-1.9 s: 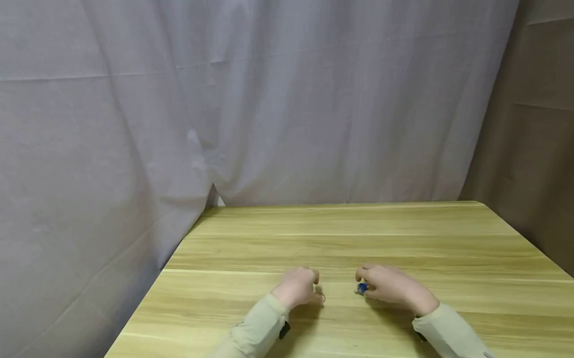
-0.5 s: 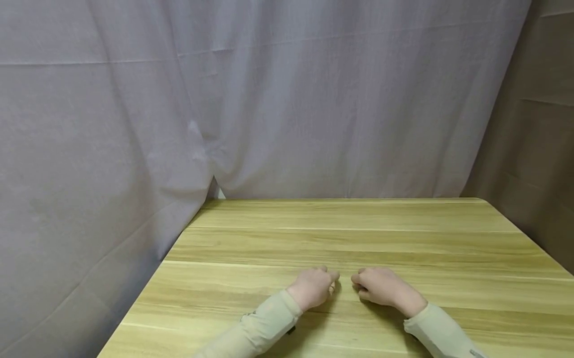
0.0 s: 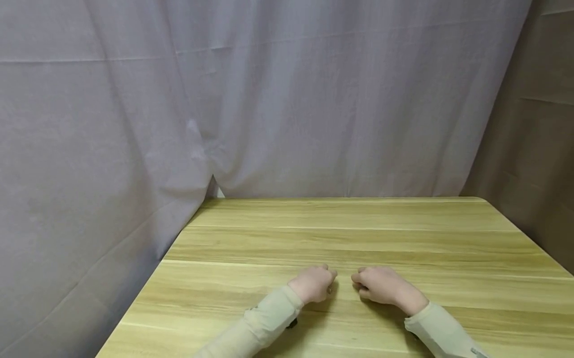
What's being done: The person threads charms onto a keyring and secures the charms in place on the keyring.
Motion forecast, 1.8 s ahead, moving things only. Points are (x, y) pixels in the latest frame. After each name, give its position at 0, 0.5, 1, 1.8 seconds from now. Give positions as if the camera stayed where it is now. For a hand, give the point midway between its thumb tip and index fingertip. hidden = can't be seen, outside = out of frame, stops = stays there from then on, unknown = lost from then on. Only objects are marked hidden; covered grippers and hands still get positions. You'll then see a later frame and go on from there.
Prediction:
gold metal keyring: (333, 287) (330, 289) (333, 265) (335, 241)
small blue charm: hidden hidden (351, 264) (345, 250)
left hand: (337, 289) (331, 288) (343, 263) (342, 243)
right hand: (371, 288) (360, 276) (359, 256) (352, 241)

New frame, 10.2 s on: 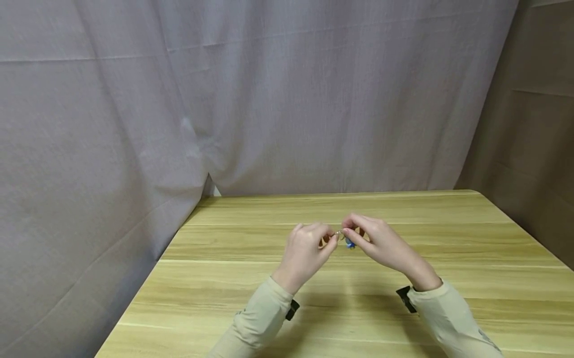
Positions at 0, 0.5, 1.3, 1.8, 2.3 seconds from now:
gold metal keyring: (338, 237) (333, 235) (329, 232) (324, 246) (324, 271)
small blue charm: (350, 243) (350, 244) (353, 228) (347, 241) (346, 269)
left hand: (343, 235) (336, 238) (335, 235) (330, 247) (328, 269)
right hand: (352, 232) (351, 234) (356, 227) (356, 238) (355, 261)

